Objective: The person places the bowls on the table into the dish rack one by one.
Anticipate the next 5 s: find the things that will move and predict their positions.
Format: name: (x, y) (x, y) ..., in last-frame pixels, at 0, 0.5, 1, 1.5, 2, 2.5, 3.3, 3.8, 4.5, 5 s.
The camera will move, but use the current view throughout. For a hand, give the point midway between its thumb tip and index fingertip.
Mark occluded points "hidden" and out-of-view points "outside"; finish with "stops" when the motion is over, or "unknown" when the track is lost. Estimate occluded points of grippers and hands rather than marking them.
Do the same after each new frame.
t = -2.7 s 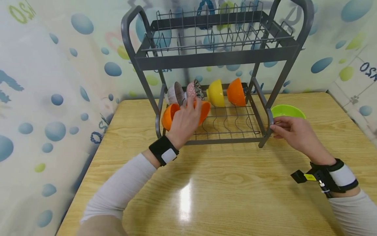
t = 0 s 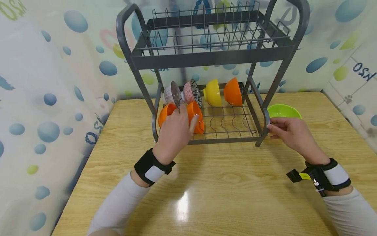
lime green plastic bowl: (284, 113) (284, 113) (284, 113) (284, 113) (284, 113) (284, 117) (285, 117) (285, 116) (287, 115) (294, 114)
left hand: (188, 114) (191, 137) (186, 142) stops
right hand: (265, 125) (265, 125) (265, 125) (265, 125) (285, 103) (288, 108) (287, 110) (289, 109) (293, 107) (301, 104)

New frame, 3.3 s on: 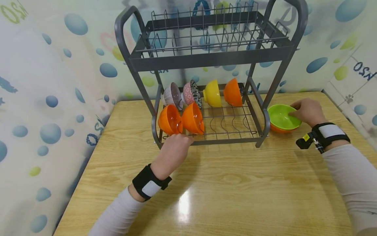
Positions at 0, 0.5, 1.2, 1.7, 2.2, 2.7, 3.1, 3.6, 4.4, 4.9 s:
lime green plastic bowl: (285, 117) (285, 116) (286, 116) (294, 114) (300, 127) (276, 160) (251, 168) (230, 175) (218, 174) (216, 155)
left hand: (183, 143) (184, 144) (183, 144) (183, 144) (183, 143) (185, 143) (195, 142) (213, 152) (209, 159) (209, 138)
right hand: (287, 111) (290, 110) (293, 107) (301, 104) (303, 115) (277, 147) (254, 154) (233, 158) (222, 159) (247, 133)

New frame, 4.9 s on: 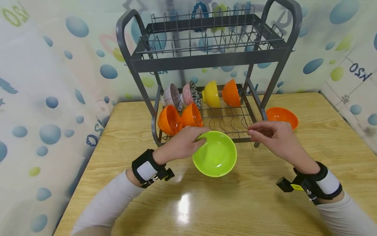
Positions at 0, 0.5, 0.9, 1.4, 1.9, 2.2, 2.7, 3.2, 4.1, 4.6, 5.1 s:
lime green plastic bowl: (214, 154) (214, 117) (215, 102) (219, 105) (222, 108) (222, 108) (222, 109) (221, 109) (219, 115) stops
left hand: (208, 138) (206, 100) (207, 88) (212, 92) (216, 100) (216, 102) (216, 103) (216, 107) (215, 113) stops
right hand: (246, 133) (262, 122) stops

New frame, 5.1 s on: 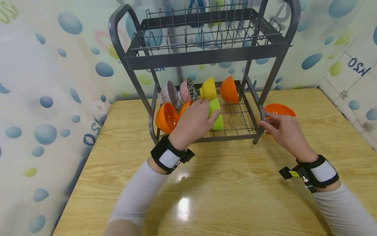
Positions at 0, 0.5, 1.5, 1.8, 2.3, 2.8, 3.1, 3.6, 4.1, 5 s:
orange plastic bowl: (280, 110) (280, 110) (280, 110) (280, 110) (280, 110) (279, 116) (279, 117) (283, 117) (287, 120) (243, 150)
left hand: (212, 112) (214, 138) (203, 139) (203, 139) (202, 139) (203, 139) (202, 139) (202, 139) (202, 139) (217, 139)
right hand: (257, 121) (257, 121) (259, 123) (273, 113) (285, 109) (287, 115) (288, 117) (292, 116) (296, 115) (250, 138)

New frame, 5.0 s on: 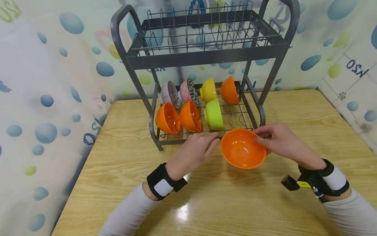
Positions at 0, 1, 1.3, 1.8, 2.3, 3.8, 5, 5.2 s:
orange plastic bowl: (243, 149) (229, 155) (230, 143) (234, 112) (242, 99) (241, 106) stops
left hand: (217, 139) (216, 142) (216, 129) (221, 93) (231, 86) (239, 99) (237, 103) (236, 105)
right hand: (250, 138) (242, 139) (259, 120) stops

